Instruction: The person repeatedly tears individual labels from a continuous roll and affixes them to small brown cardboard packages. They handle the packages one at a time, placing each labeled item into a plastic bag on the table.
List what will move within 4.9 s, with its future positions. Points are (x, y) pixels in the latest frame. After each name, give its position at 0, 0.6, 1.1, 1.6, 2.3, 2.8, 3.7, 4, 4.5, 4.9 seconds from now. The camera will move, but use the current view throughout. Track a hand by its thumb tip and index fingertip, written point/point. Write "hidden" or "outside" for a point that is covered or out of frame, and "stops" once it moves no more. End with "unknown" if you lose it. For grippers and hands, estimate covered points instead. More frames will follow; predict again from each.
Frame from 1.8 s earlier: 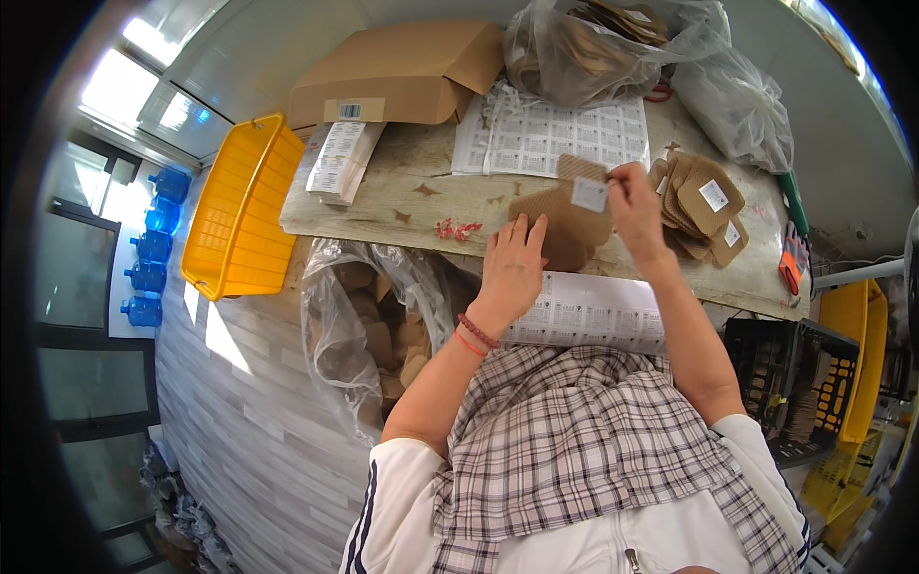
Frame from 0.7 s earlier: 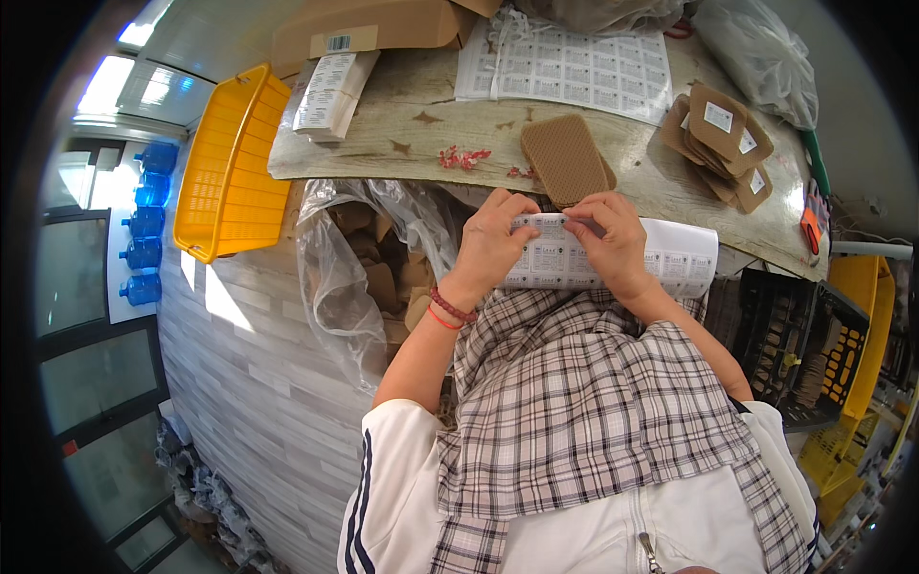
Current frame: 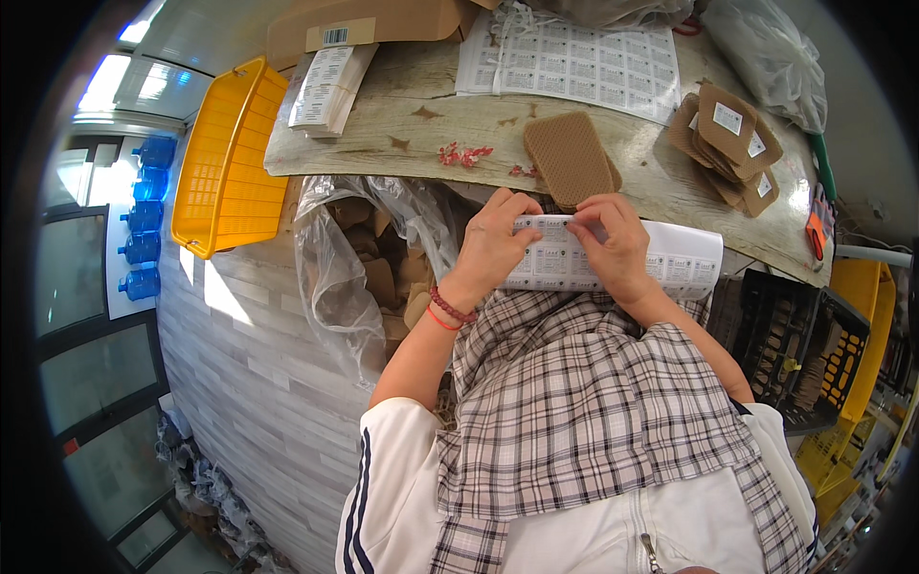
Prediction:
brown cardboard piece: (569, 158) (569, 158) (569, 158) (569, 158) (569, 158) (569, 158) (605, 140) (717, 134) stops
small white label: hidden (565, 226) (595, 173) (570, 151) (566, 148) (568, 146) (612, 129) (719, 127) stops
left hand: (535, 234)/(534, 214) (531, 236)/(533, 215) (525, 211)/(534, 189) (556, 206)/(558, 175) (566, 206)/(562, 160) (570, 205)/(562, 161) (541, 211)/(536, 176) (507, 226)/(503, 199) (509, 233)/(505, 212) (508, 226)/(512, 212)
right hand: (577, 224)/(576, 215) (574, 229)/(570, 221) (608, 164)/(607, 162) (579, 134)/(578, 133) (575, 136)/(575, 125) (582, 129)/(579, 113) (649, 114)/(654, 93) (740, 120)/(747, 102) (535, 223)/(535, 212) (538, 224)/(534, 218)

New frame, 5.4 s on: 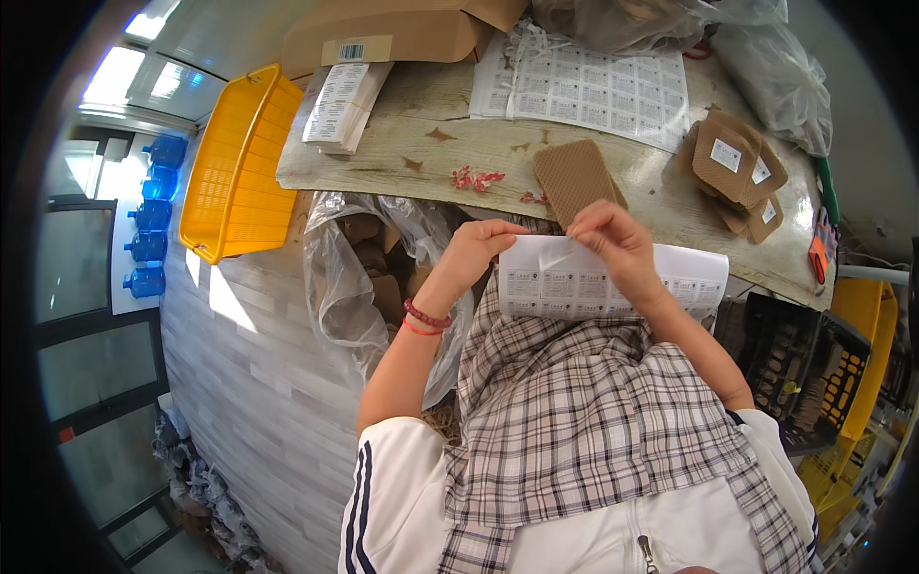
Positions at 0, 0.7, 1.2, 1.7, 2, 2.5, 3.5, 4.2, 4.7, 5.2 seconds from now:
white label sheet: (612, 278) (613, 277) (613, 277) (613, 277) (613, 277) (613, 277) (602, 293) (536, 301) (530, 298) (527, 294)
brown cardboard piece: (576, 184) (576, 184) (576, 184) (576, 184) (576, 184) (584, 179) (750, 161) stops
small white label: (557, 251) (578, 180) (577, 178) (574, 177) (574, 176) (583, 163) (754, 156) stops
left hand: (514, 236)/(525, 234) (571, 232)/(571, 205) (570, 231)/(571, 205) (580, 234)/(571, 186) (581, 236)/(570, 187) (576, 228)/(572, 183) (570, 313)/(585, 258) (570, 285)/(570, 262) (586, 274)/(587, 257) (586, 270)/(587, 256)
right hand: (576, 235)/(577, 230) (588, 162)/(589, 159) (587, 161)/(589, 158) (586, 162)/(587, 156) (589, 160)/(588, 145) (607, 142)/(608, 138) (640, 317)/(654, 261) (614, 282)/(620, 253) (619, 274)/(623, 251) (629, 265)/(632, 251)

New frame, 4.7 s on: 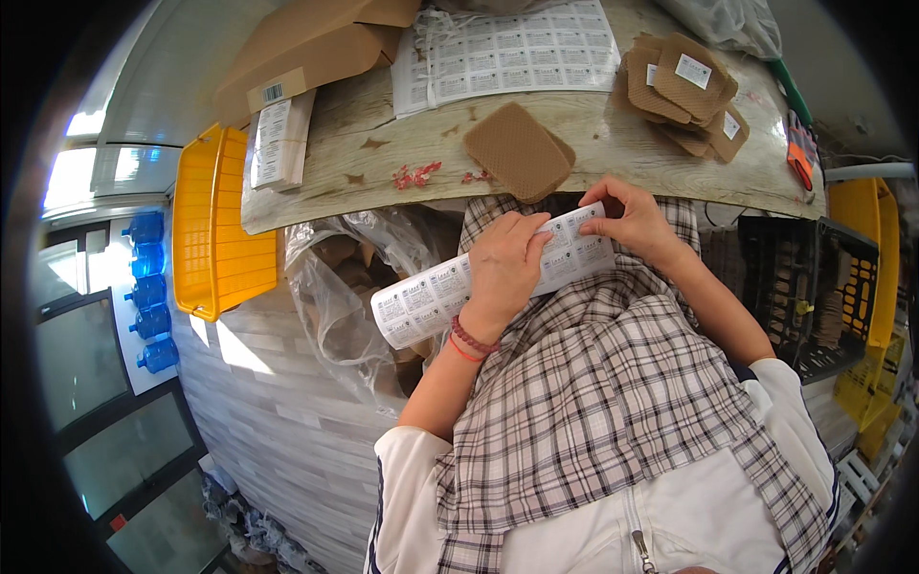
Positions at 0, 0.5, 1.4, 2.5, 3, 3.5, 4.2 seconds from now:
white label sheet: (495, 277) (491, 274) (491, 271) (471, 262) stops
small white label: (586, 218) (579, 221) (581, 219) (527, 146) (523, 148) (515, 146) (524, 132)
left hand: (547, 238)/(543, 221) (546, 234)/(544, 220) (537, 225)/(537, 216) (534, 214)/(530, 212) stops
right hand: (584, 230)/(583, 205) (593, 218)/(591, 203) (593, 219)/(590, 212) (524, 126)/(525, 126) (521, 128)/(523, 126) (520, 131)/(507, 93) (537, 109)/(538, 102)

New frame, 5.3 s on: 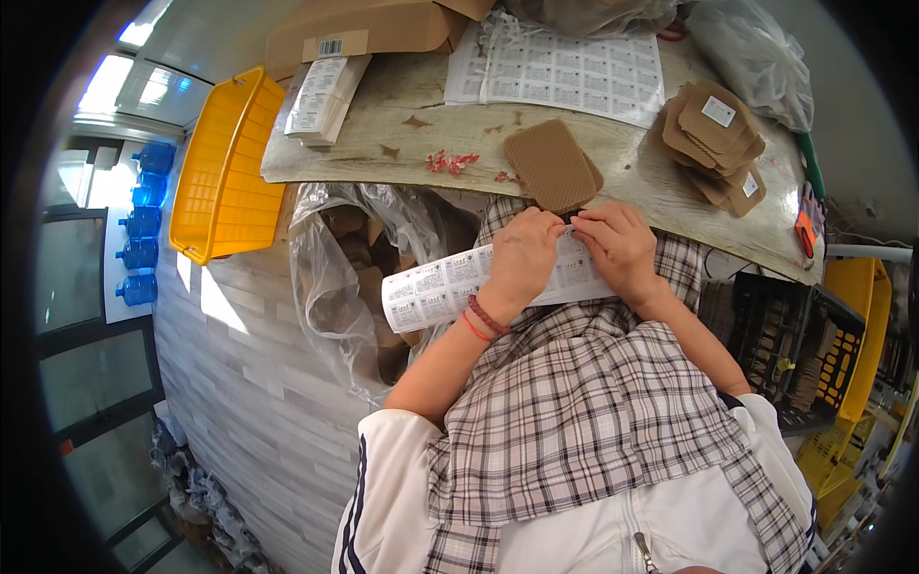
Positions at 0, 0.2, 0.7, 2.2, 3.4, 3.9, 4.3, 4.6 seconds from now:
white label sheet: (503, 278) (502, 282) (504, 271) (514, 253) (530, 244) (530, 263) stops
brown cardboard piece: (550, 165) (550, 165) (550, 165) (550, 165) (721, 94) (706, 102) stops
small white label: (566, 234) (566, 240) (573, 239) (553, 168) (728, 93) (707, 95) stops
left hand: (559, 226)/(556, 224) (561, 230)/(557, 230) (529, 234)/(528, 231) (545, 222)/(544, 217) (551, 211)/(548, 209) (562, 220)/(560, 219) (560, 224)/(558, 225) (539, 235)/(537, 230)
right hand: (581, 233)/(580, 223) (583, 238)/(581, 231) (591, 236)/(593, 235) (560, 144)/(557, 134) (753, 92)/(761, 87) (588, 229)/(583, 213) (585, 230)/(585, 223) (591, 237)/(594, 233)

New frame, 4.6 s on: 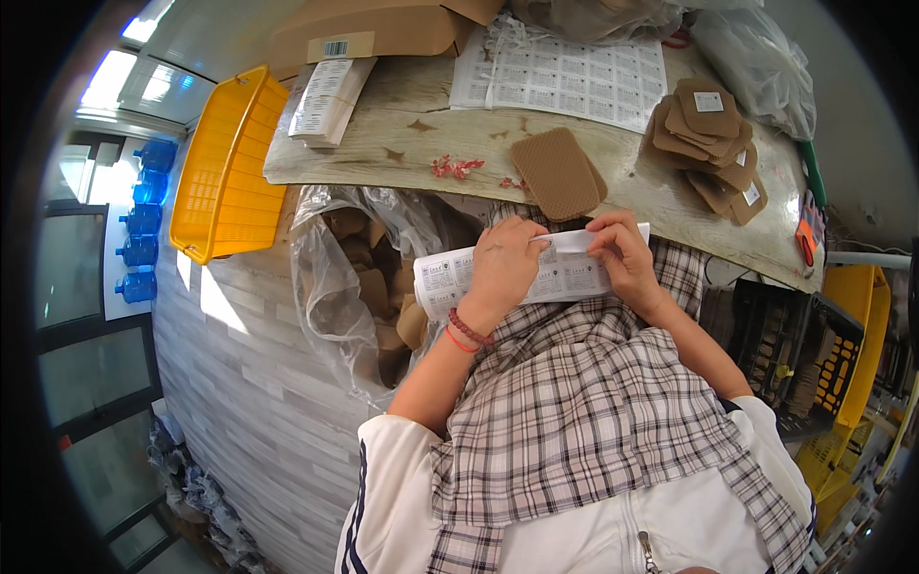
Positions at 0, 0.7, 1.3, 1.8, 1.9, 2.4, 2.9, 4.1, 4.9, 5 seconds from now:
white label sheet: (533, 268) (538, 261) (534, 261) (534, 261) (534, 261) (538, 255) (556, 259) (564, 259) stops
brown cardboard piece: (554, 175) (554, 175) (554, 175) (554, 175) (559, 174) (637, 95) (704, 113) stops
small white label: (572, 241) (559, 168) (555, 167) (555, 166) (554, 165) (644, 95) (707, 108) stops
small white label: hidden hidden hidden hidden hidden hidden (562, 230) (563, 166) stops
left hand: (542, 242)/(540, 237) (550, 231)/(549, 224) (550, 231)/(547, 226) (547, 230)/(546, 228) (546, 230)/(546, 228) (545, 228)/(542, 221) (562, 230)/(558, 223) (544, 234)/(545, 225) stops
right hand: (594, 244)/(597, 241) (567, 150)/(568, 145) (566, 151)/(568, 147) (573, 149)/(567, 132) (571, 150)/(568, 138) (674, 90)/(679, 85) (582, 232)/(576, 217) (573, 150)/(570, 150) stops

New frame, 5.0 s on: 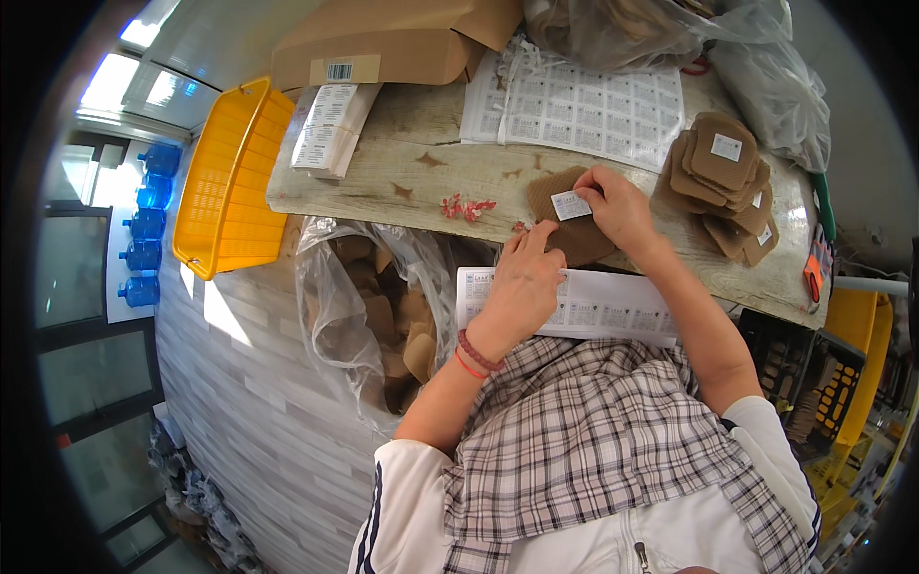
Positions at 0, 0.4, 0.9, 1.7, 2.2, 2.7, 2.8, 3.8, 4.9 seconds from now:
white label sheet: (573, 303) (573, 303) (573, 303) (594, 296) (597, 308) stops
brown cardboard piece: (572, 215) (572, 215) (574, 215) (727, 159) stops
small white label: (570, 205) (567, 204) (568, 202) (731, 153) stops
small white label: hidden hidden hidden hidden (574, 282) (596, 286) (598, 228) (571, 207) (566, 208)
left hand: (557, 277)/(554, 273) (555, 272)/(555, 269) (556, 275)/(555, 269) (574, 277)/(571, 264) (546, 287)/(545, 270) (544, 285)/(543, 272) (547, 285)/(547, 273) (553, 281)/(556, 270) (553, 273)/(558, 264)
right hand: (581, 189)/(582, 188) (577, 194)/(575, 178) (587, 184)/(587, 180) (627, 249)/(627, 228) (599, 283)/(596, 278) (613, 265)/(616, 264) (611, 212)/(611, 212) (581, 189)/(584, 185) (580, 191)/(577, 169)

